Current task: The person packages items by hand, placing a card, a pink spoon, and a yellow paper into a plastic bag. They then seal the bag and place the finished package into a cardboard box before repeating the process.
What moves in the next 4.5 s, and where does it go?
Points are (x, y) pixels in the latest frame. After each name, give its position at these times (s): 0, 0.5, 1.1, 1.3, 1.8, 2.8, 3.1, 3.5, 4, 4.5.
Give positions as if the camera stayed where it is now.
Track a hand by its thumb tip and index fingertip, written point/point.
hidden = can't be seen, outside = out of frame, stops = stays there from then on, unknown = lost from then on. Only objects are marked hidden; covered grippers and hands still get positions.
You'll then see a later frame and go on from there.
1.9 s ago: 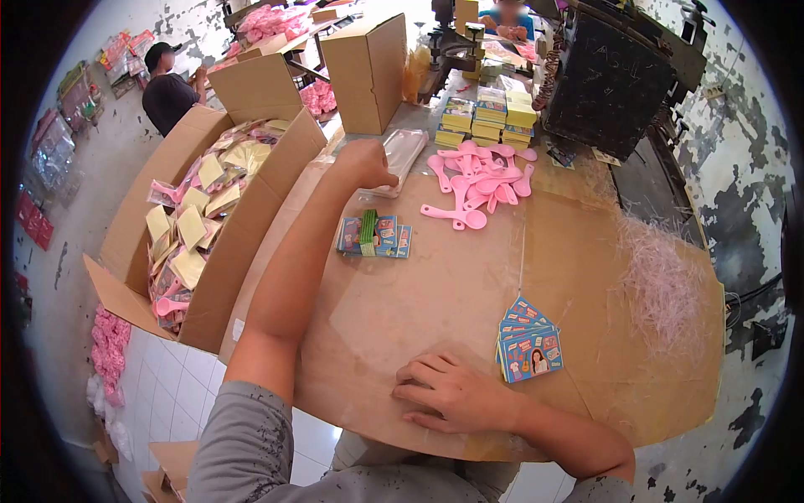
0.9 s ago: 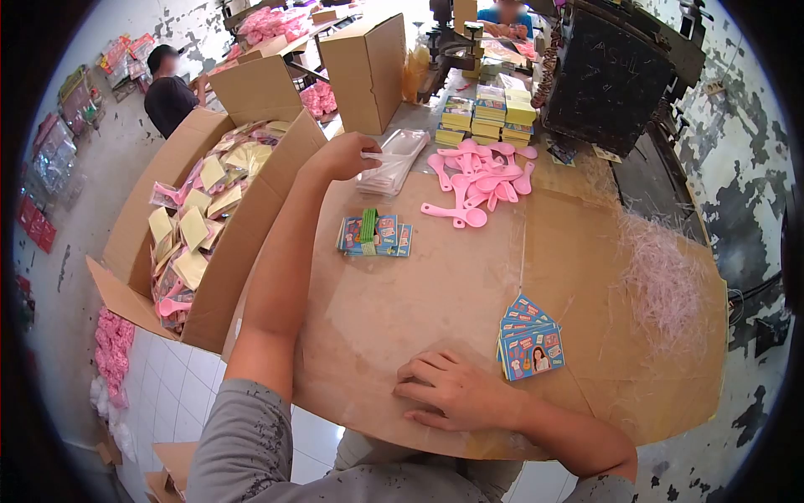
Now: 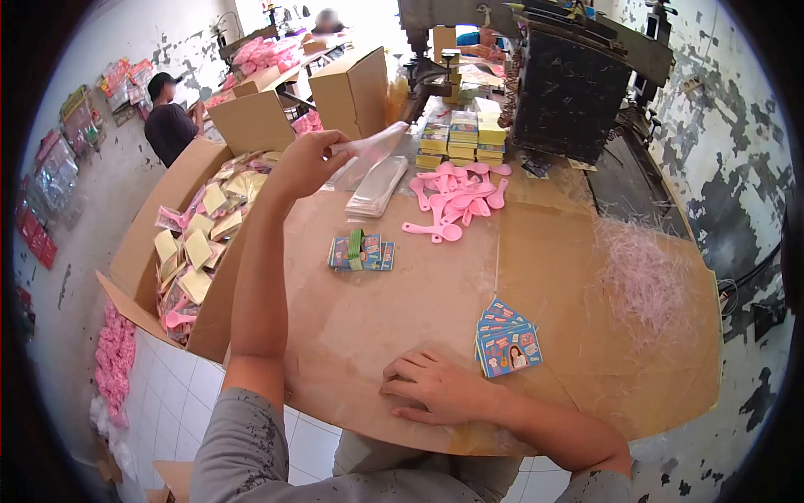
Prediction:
stack of clear plastic bags: (367, 153) (418, 322) (400, 337) stops
left hand: (350, 155)/(345, 148) (384, 373)/(383, 359) (412, 294)/(404, 277) (409, 296)/(399, 280) (409, 295)/(403, 280) (289, 320)/(284, 310) (271, 359)/(267, 346) (267, 354)/(267, 345) (271, 352)/(271, 345) (343, 330)/(339, 311)
right hand: (399, 414)/(391, 393) (402, 413)/(396, 399) (504, 334)/(506, 313) (510, 338)/(510, 314) (513, 342)/(514, 318) (438, 371)/(439, 366) (435, 372)/(437, 368) (435, 372)/(437, 368) (436, 370)/(438, 367) (446, 370)/(447, 369)

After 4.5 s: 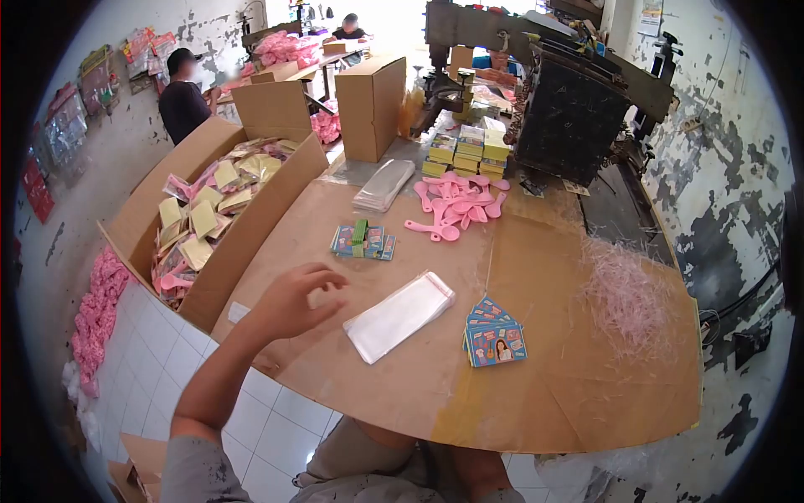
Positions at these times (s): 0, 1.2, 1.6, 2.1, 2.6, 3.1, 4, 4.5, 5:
stack of blue picture cards: (494, 336) (478, 323) (475, 315) (454, 305) stops
pile of pink spoons: (460, 202) (460, 202) (460, 202) (460, 202) (460, 202) (460, 202) (443, 198) (443, 216) (431, 204)
clear plastic bag: hidden (400, 310) (401, 302) (412, 298) (401, 313) (394, 326) (395, 308) stops
blue picture card with yellow back: hidden (493, 329) (499, 322) (464, 295) (462, 284) (431, 312) (389, 310) stops
left hand: (343, 304)/(341, 286) (406, 289)/(406, 279) (403, 277)/(405, 265) (414, 280)/(423, 254) (410, 298)/(415, 266) (413, 315)/(423, 281) (404, 290)/(413, 272) (406, 299)/(416, 280) (407, 299)/(417, 282)
right hand: (430, 369)/(430, 368) (497, 328)/(496, 310) (502, 320)/(508, 305) (480, 300)/(482, 272) (475, 293)/(482, 269) (452, 306)/(455, 291) (431, 187)/(446, 173) (447, 227)/(455, 206) (487, 195)/(492, 179)

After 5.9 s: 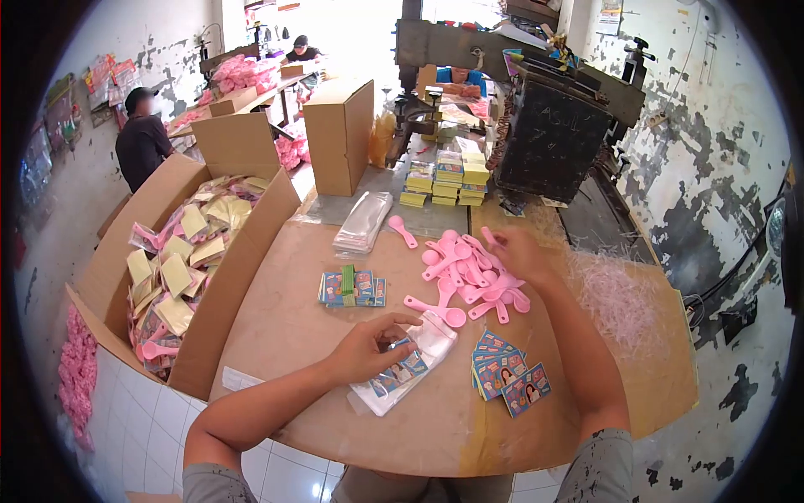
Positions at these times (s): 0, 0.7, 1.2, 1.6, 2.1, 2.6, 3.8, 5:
clear plastic bag: (407, 361) (403, 361) (404, 362) (403, 362) (403, 369) (428, 366) (412, 387) (426, 378)
blue picture card with yellow back: (398, 368) (399, 365) (400, 365) (400, 364) (406, 372) hidden (405, 398) (427, 381)
pink plastic spoon: (492, 240) (445, 310) (448, 303) (450, 306) (407, 364) (435, 379) (396, 406) (426, 398)
left hand: (412, 347)/(419, 323) (410, 340)/(415, 315) (408, 337)/(412, 313) (408, 339)/(413, 315) (411, 342)/(423, 331) (422, 379)/(434, 333) (419, 370)/(429, 339) (416, 348)/(430, 343)
right hand: (490, 243)/(491, 239) (469, 296)/(460, 273) (474, 287)/(466, 263) (473, 288)/(462, 266) (445, 323)/(418, 292) (457, 357)/(445, 352) (508, 321)/(515, 317) (448, 359)/(443, 350)

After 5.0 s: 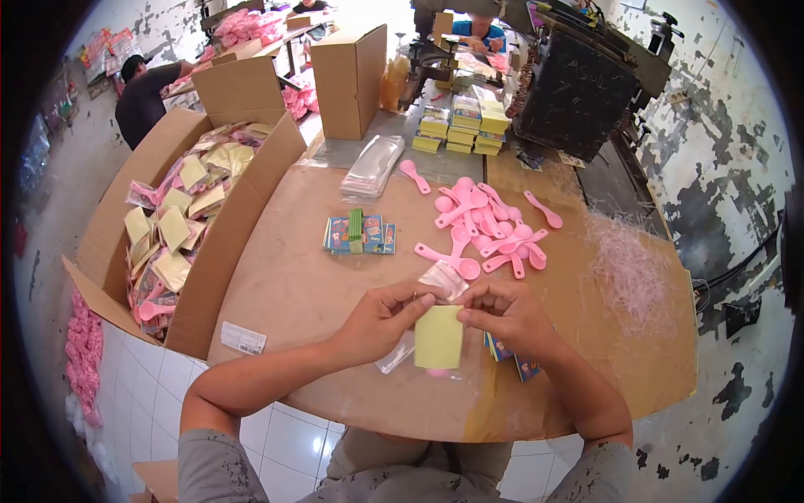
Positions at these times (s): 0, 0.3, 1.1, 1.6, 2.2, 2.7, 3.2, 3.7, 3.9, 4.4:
stack of blue picture cards: (500, 347) (500, 347) (500, 347) (500, 347) (500, 347) (516, 322) (519, 325) stops
clear plastic bag: (438, 334) (452, 328) (448, 330) (449, 313) hidden hidden hidden hidden hidden hidden
blue picture card with yellow back: (438, 337) (452, 329) (448, 331) (448, 313) hidden hidden hidden hidden hidden hidden
pink plastic spoon: (437, 356) (454, 348) (446, 352) (450, 335) hidden hidden hidden hidden hidden hidden
left hand: (428, 300)/(443, 295) (429, 305)/(438, 293) (427, 310)/(437, 300) (434, 309)/(440, 283) (381, 245)/(382, 228) (426, 309)/(420, 283) stops
right hand: (463, 314)/(457, 303) (475, 305)/(471, 294) (476, 306)/(471, 299) (473, 319)/(466, 294) (533, 337)/(526, 310) (525, 336)/(524, 323) (538, 363)/(508, 313) (528, 336)/(505, 305) (523, 338)/(498, 314) (541, 374)/(507, 337)

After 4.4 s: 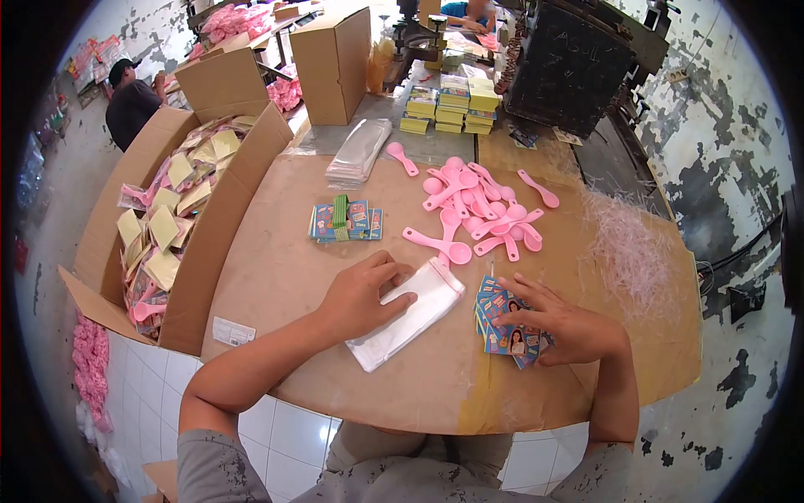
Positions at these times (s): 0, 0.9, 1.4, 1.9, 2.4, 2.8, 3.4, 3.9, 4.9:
stack of blue picture cards: (505, 321) (500, 300) (469, 316) stops
blue picture card with yellow back: hidden (502, 293) (507, 295) (455, 335) (470, 288) (434, 297) (409, 326) (409, 325) (404, 336)
pink plastic spoon: hidden hidden hidden hidden hidden hidden (489, 234) (470, 267) (418, 318)
left hand: (412, 300)/(411, 274) (411, 298)/(407, 283) (404, 291)/(406, 283) (410, 292)/(412, 271) (414, 297)/(415, 257) (419, 309)/(425, 266) (420, 302)/(430, 268) (422, 305)/(432, 278) (410, 344)/(430, 286)
right hand: (538, 363)/(500, 325) (509, 312)/(506, 275) (522, 288)/(521, 277) (476, 327)/(462, 310) (484, 282)/(479, 259) (456, 283)/(453, 254) (498, 241)/(487, 229) (488, 248)/(496, 211) (440, 305)/(427, 283)

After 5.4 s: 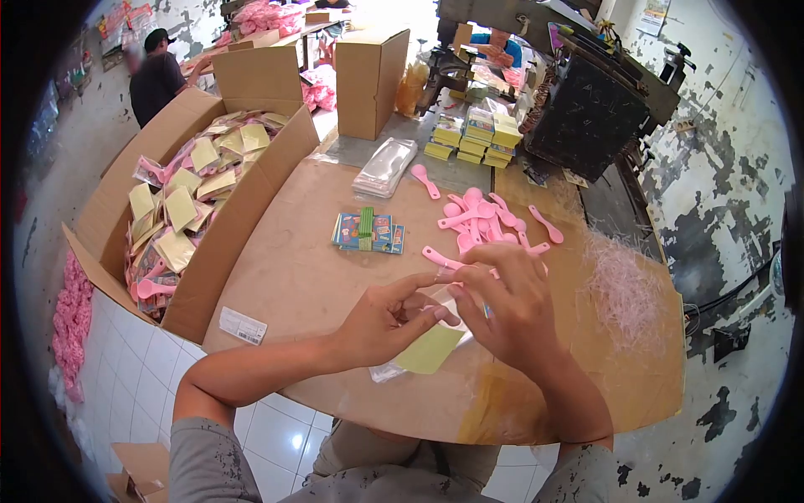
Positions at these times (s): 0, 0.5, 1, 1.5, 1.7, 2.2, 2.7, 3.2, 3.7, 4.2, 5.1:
clear plastic bag: (431, 337) (428, 341) (431, 333) (438, 338) (442, 335) (451, 329) (452, 332) (455, 332) (458, 317) hidden hidden
blue picture card with yellow back: (428, 348) (426, 351) (429, 343) (436, 348) (441, 342) (451, 333) (452, 336) (455, 334) (458, 320) hidden hidden
pink plastic spoon: (438, 316) (436, 319) (443, 308) (446, 316) (450, 314) (453, 305) (455, 305) hidden hidden hidden hidden
blue picture card with yellow back: hidden hidden hidden hidden hidden hidden hidden hidden hidden (510, 314) (486, 318)
left hand: (439, 315)/(451, 279) (440, 320)/(454, 287) (435, 298)/(451, 283) (439, 303)/(447, 278) (439, 302)/(449, 279) (437, 303)/(448, 293) (436, 306)/(446, 296) (440, 311)/(450, 296) (442, 308)/(451, 293) (410, 268)/(409, 250) (432, 307)/(432, 298)
right hand: (462, 292)/(465, 276) (507, 278)/(510, 267) (646, 290)/(645, 271) (460, 336)/(456, 298) (462, 327)/(456, 302) (480, 312)/(474, 301) (479, 312)/(477, 306) (482, 308)/(480, 296) (479, 321)/(474, 295) (526, 312)/(527, 290) (509, 316)/(506, 304)

